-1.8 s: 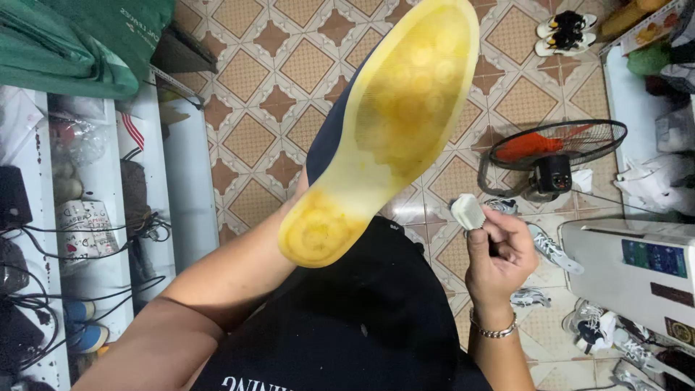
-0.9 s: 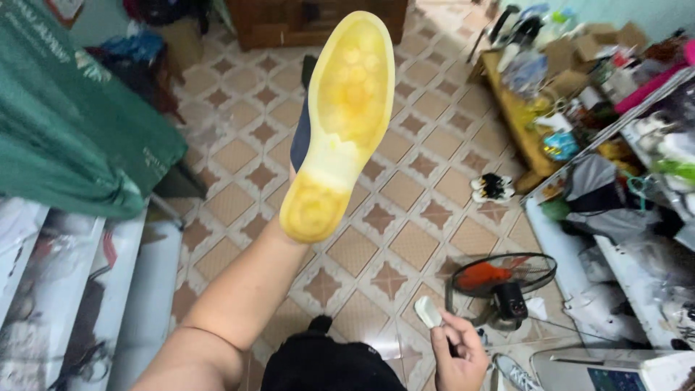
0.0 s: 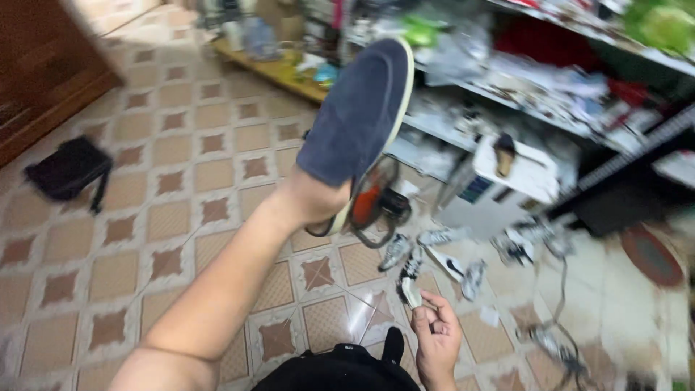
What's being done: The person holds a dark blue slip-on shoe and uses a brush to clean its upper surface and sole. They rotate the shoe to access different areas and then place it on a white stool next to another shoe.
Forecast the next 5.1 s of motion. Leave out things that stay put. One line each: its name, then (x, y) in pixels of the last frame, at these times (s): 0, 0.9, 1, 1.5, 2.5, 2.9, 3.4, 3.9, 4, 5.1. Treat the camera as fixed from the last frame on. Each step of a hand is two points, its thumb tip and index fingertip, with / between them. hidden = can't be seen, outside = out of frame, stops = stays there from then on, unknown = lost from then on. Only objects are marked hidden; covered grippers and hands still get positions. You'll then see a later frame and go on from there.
dark blue slip-on shoe: (353, 128) (437, 185) (425, 181) (432, 187) (419, 201) (414, 212) (398, 218) (413, 222) (432, 230) (416, 243)
white brush with black handle: (410, 293) (430, 219) (364, 272) (406, 230) (391, 237) (394, 248) (476, 221) (480, 245) (377, 279) (367, 294)
left hand: (354, 166)/(372, 138) (428, 234)/(447, 210) (425, 231)/(438, 205) (429, 231)/(455, 205) (391, 250)/(398, 241) (384, 257)/(386, 252) (375, 257)/(383, 252) (398, 259)/(432, 237) (423, 281)/(456, 235) (408, 293)/(440, 256)
right hand: (417, 309)/(422, 293) (447, 245)/(450, 242) (399, 279)/(402, 272) (424, 248)/(438, 240) (437, 257)/(426, 261) (432, 263)/(426, 267) (485, 251)/(481, 254) (487, 262)/(492, 265) (402, 292)/(405, 289) (408, 311)/(404, 309)

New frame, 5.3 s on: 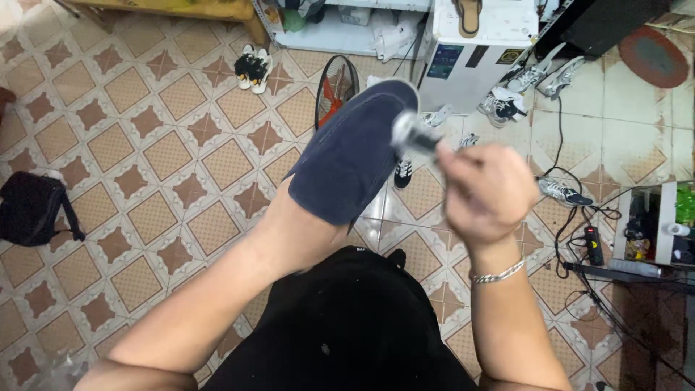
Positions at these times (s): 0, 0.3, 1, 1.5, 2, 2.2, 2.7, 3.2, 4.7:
dark blue slip-on shoe: (350, 154) (356, 156) (349, 156) (341, 155) (371, 163) (376, 164) (384, 153) (233, 63) (243, 93)
white brush with black handle: (415, 136) (348, 210) (392, 152) (308, 284) hidden hidden hidden (370, 92) (363, 15)
left hand: (354, 202)/(379, 162) (355, 211)/(375, 179) (336, 214)/(349, 198) (336, 216)/(355, 181) (364, 198)/(387, 171) (367, 202)/(391, 177) (253, 163)/(366, 143) (121, 106)/(224, 33) (154, 121)/(241, 70)
right hand: (441, 155)/(444, 164) (403, 213)/(384, 212) (440, 165)/(425, 165) (355, 279)/(338, 276) (415, 172)/(388, 168) (429, 163)/(391, 167) (449, 150)/(388, 104) (382, 117)/(377, 121) (366, 55)/(387, 36)

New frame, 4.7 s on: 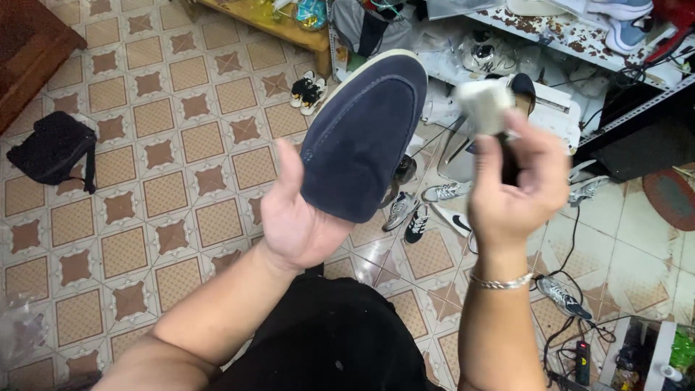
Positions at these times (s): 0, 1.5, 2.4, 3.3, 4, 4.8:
dark blue slip-on shoe: (362, 137) (383, 146) (392, 184) (402, 201) (396, 204) (367, 222)
white brush with black handle: (485, 109) (377, 214) (386, 207) (428, 210) (396, 243) (403, 224)
left hand: (281, 136)/(365, 118) (279, 160)/(387, 149) (316, 203)/(388, 194) (312, 189)/(406, 208) (293, 208)/(397, 200) (379, 307)/(406, 230)
right hand: (474, 139)/(501, 132) (400, 214)/(418, 206) (426, 204)/(444, 207) (452, 217)/(463, 219) (434, 247)/(445, 251) (421, 232)/(434, 233)

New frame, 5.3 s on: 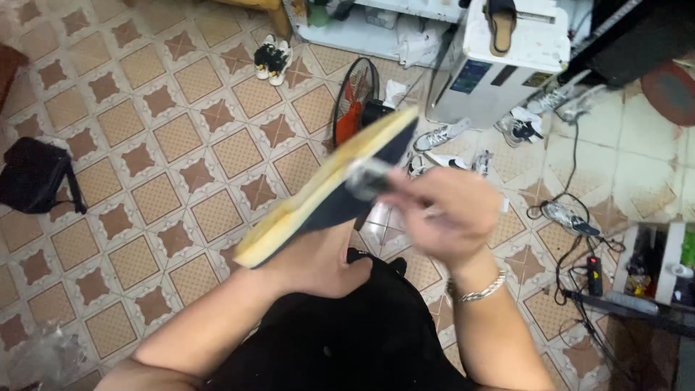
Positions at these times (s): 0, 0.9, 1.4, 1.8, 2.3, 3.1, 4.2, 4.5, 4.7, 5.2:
dark blue slip-on shoe: (329, 192) (329, 198) (328, 190) (344, 179) (364, 222) (358, 229) (383, 247) (405, 251) (409, 257) (407, 256)
white brush with black handle: (371, 178) (371, 181) (399, 163) (441, 150) (382, 242) (385, 219) (477, 205) (468, 258) (438, 266) (416, 270)
left hand: (366, 262)/(375, 197) (364, 278)/(372, 198) (351, 287)/(359, 194) (296, 275)/(336, 184) (302, 193)/(367, 199) (279, 195)/(351, 218) (332, 187)/(387, 235) (394, 198)/(411, 237) (409, 217)/(412, 239) (404, 251)/(411, 250)
right hand: (388, 182)/(406, 181) (379, 190)/(400, 179) (412, 174)/(430, 171) (448, 159)/(461, 154) (398, 238)/(407, 230) (413, 211)/(419, 202) (474, 218)/(482, 210) (469, 269)/(477, 260) (448, 278)/(460, 271) (438, 278)/(450, 272)

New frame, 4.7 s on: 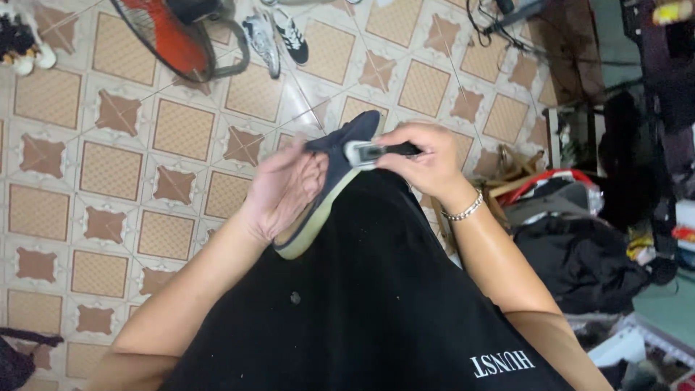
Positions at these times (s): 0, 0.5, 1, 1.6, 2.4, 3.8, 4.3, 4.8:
white brush with black handle: (365, 153) (349, 177) (360, 166) (391, 134) (342, 184) (397, 137) (350, 216) (354, 178)
left hand: (299, 138)/(321, 156) (327, 168)/(331, 161) (327, 171)/(331, 164) (317, 177)/(315, 168) (311, 176)/(311, 169) (309, 180)/(322, 181) (308, 171)/(320, 175) (317, 178)/(315, 169)
right hand: (382, 155)/(386, 139) (373, 165)/(378, 150) (373, 167)/(382, 156) (404, 155)/(401, 140) (369, 189)/(375, 187) (411, 158)/(420, 149) (374, 211)/(377, 203) (364, 189)/(373, 175)

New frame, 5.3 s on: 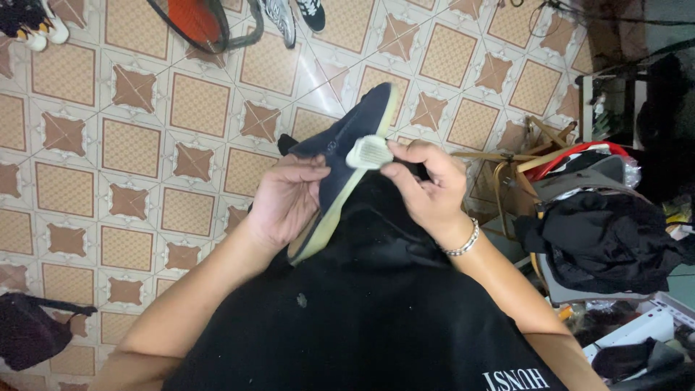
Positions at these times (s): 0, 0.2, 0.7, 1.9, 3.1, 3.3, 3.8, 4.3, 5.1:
dark blue slip-on shoe: (341, 161) (343, 165) (344, 162) (369, 156) (377, 115) (391, 118) (392, 113) (400, 106) (508, 65)
white brush with black handle: (371, 153) (342, 233) (426, 116) (515, 101) (364, 200) (488, 118) (394, 170) (519, 124) (571, 114)
left hand: (322, 167)/(323, 153) (320, 185)/(328, 152) (329, 219)/(348, 147) (341, 217)/(362, 197) (348, 238)/(384, 141) (352, 247)/(391, 125) (351, 250)/(393, 128) (350, 233)/(404, 114) (414, 192)/(505, 80)
right hand: (376, 184)/(385, 175) (372, 212)/(376, 201) (438, 138)/(456, 123) (529, 124)/(543, 108) (388, 202)/(402, 188) (490, 141)/(505, 135) (402, 184)/(424, 169) (519, 145)/(545, 138) (570, 143)/(601, 132)

